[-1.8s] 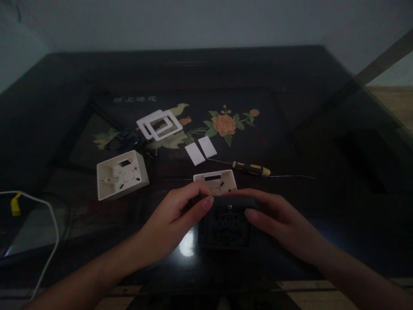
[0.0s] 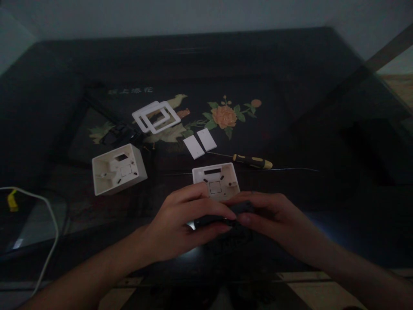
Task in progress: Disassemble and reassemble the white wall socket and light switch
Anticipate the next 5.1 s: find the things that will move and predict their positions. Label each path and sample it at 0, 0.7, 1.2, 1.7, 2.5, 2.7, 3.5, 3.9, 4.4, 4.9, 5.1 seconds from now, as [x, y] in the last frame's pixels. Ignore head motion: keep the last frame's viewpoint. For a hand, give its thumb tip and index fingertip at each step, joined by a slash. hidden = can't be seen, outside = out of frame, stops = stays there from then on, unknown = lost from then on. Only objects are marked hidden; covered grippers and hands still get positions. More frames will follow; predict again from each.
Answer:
black switch module: [226, 220] [233, 237] [228, 232] [234, 225] [251, 184] [249, 186] [186, 168] [188, 170] [190, 169] stops
white switch rocker: [206, 139] [206, 139] [206, 139] [206, 139] [206, 139] [206, 139] [206, 139] [209, 135] [214, 132] [224, 141] [224, 147]
small metal screw: [227, 220] [208, 190] [195, 169] hidden hidden hidden hidden hidden hidden hidden hidden
left hand: [226, 223]/[234, 220] [232, 240]/[229, 232] [196, 174]/[193, 190] [168, 147]/[167, 151] [191, 160]/[196, 159] [202, 174]/[209, 164] [173, 156]/[185, 149] [175, 160]/[185, 151] [166, 152]/[187, 148] [183, 189]/[188, 148] [190, 191]/[189, 155]
right hand: [232, 217]/[217, 209] [233, 223]/[224, 229] [233, 215]/[233, 226] [237, 207]/[230, 213] [267, 162]/[253, 163] [265, 165]/[252, 162] [214, 145]/[204, 130] [216, 147]/[211, 129] [214, 126]/[212, 118] [212, 126]/[204, 129] [208, 136]/[200, 136]

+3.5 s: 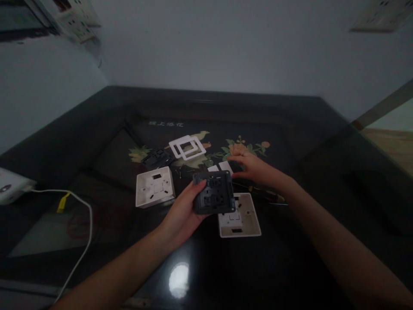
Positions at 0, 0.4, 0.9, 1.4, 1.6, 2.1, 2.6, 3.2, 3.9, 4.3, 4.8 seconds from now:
black switch module: [214, 192] [216, 194] [217, 193] [227, 190] [227, 191] [214, 182] [210, 184] [205, 183] [204, 182] [203, 181] [206, 186]
white switch rocker: [225, 167] [229, 166] [235, 165] [250, 176] [250, 180] [244, 182] [226, 180] [224, 184] [225, 176] [228, 169] [218, 183]
left hand: [206, 181]/[213, 176] [209, 184]/[214, 178] [200, 177]/[215, 176] [224, 207]/[222, 177] [229, 210]/[224, 182] [213, 184]/[217, 177] [205, 177]/[221, 171] [204, 175]/[219, 173] [199, 172]/[213, 169] [195, 166]/[216, 168] [202, 177]/[215, 166]
right hand: [232, 175]/[225, 161] [233, 177]/[230, 161] [235, 161]/[233, 154] [240, 163]/[233, 164] [237, 170]/[230, 169] [233, 170]/[230, 169] [224, 175]/[218, 165] [226, 193]/[210, 171] [226, 183]/[213, 169] [230, 187]/[218, 152] [224, 198]/[208, 167]

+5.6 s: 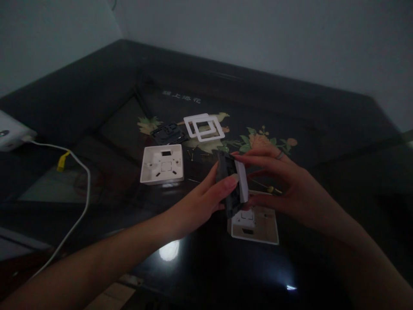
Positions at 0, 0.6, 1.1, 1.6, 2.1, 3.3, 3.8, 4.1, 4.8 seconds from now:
black switch module: [229, 183] [230, 186] [230, 188] [226, 187] [225, 187] [231, 187] [307, 171] [325, 203] [319, 210]
white switch rocker: [242, 181] [247, 183] [247, 185] [245, 184] [243, 184] [247, 186] [319, 175] [341, 211] [336, 215]
left hand: [238, 172]/[237, 157] [238, 173]/[247, 161] [242, 184]/[250, 167] [243, 184]/[246, 160] [239, 187]/[244, 161] [242, 186]/[246, 160] [227, 168]/[233, 160] [230, 170]/[240, 155] [231, 173]/[228, 156]
right hand: [244, 198]/[233, 159] [240, 195]/[241, 161] [240, 184]/[241, 160] [234, 185]/[237, 163] [233, 183]/[236, 152] [237, 200]/[236, 162] [310, 169]/[303, 159] [334, 203]/[323, 188] [336, 208]/[321, 194]

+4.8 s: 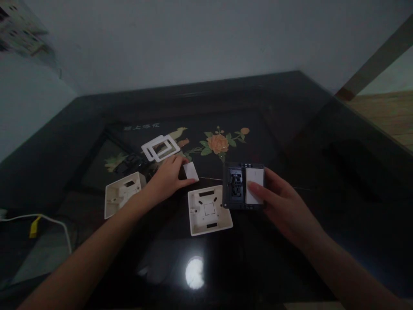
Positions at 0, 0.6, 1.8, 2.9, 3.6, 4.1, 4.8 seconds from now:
black switch module: [243, 186] [238, 186] [232, 191] [228, 194] [224, 200] [222, 202] [225, 199]
white switch rocker: [254, 186] [248, 187] [238, 193] [235, 197] [232, 204] [231, 207] [233, 203]
white switch rocker: [191, 172] [187, 168] [209, 186] [217, 194] [213, 202] [211, 207] [214, 201]
left hand: [194, 179]/[188, 165] [191, 172]/[189, 157] [218, 205]/[208, 167] [226, 214]/[222, 175] [221, 201]/[212, 176] [221, 205]/[222, 189] [222, 205]/[220, 176]
right hand: [247, 181]/[246, 172] [243, 183]/[243, 174] [234, 196]/[234, 181] [232, 200]/[231, 183] [228, 208]/[225, 188] [227, 212]/[221, 189] [230, 205]/[226, 188]

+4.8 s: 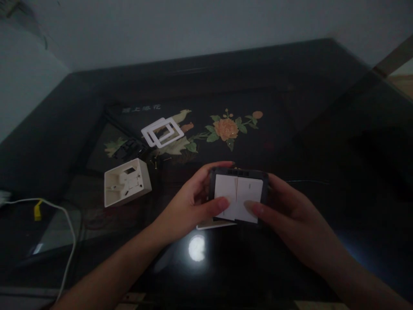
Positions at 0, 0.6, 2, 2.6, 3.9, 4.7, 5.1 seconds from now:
black switch module: [238, 195] [238, 192] [233, 208] [140, 179] [110, 168] [104, 167] [61, 159]
white switch rocker: [248, 200] [248, 195] [244, 210] [144, 173] [112, 163] [106, 162] [62, 153]
white switch rocker: [225, 196] [226, 192] [223, 204] [136, 180] [109, 170] [104, 169] [59, 163]
white square mounting box: [213, 221] [213, 221] [213, 221] [213, 221] [171, 155] [176, 150] [176, 150]
yellow and black screwdriver: [251, 176] [251, 176] [251, 176] [251, 176] [251, 176] [231, 168] [244, 170]
left hand: [236, 202]/[232, 167] [237, 203]/[229, 169] [239, 240]/[252, 181] [161, 189]/[143, 150] [133, 174]/[115, 149] [129, 173]/[110, 148] [93, 160]/[66, 138]
right hand: [246, 203]/[239, 181] [244, 198]/[240, 182] [251, 208]/[238, 180] [247, 220]/[231, 192] [198, 164]/[191, 157] [225, 167]/[217, 152] [251, 178]/[241, 168]

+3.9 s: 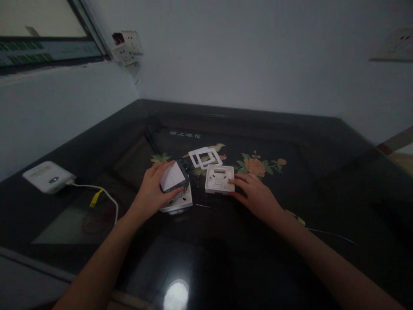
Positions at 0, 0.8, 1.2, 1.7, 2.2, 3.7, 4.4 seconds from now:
black switch module: [174, 178] [171, 177] [152, 164] [180, 149] [199, 153] [202, 155] [202, 155]
white switch rocker: [176, 175] [174, 173] [155, 160] [183, 147] [202, 152] [205, 154] [205, 154]
white switch rocker: [168, 179] [166, 178] [146, 166] [177, 149] [194, 154] [198, 154] [198, 154]
yellow and black screwdriver: [294, 217] [271, 203] [277, 207] [225, 215] [213, 211] [217, 200] [217, 200]
left hand: [181, 187]/[175, 164] [180, 185]/[172, 162] [163, 169]/[150, 149] [187, 154]/[181, 142] [201, 165]/[203, 146] [262, 247]/[269, 247] [264, 266]/[270, 264]
right hand: [233, 192]/[227, 184] [257, 201]/[251, 186] [281, 216]/[270, 205] [235, 213]/[223, 210] [220, 211]/[212, 206] [244, 205]/[236, 200] [260, 234]/[244, 225]

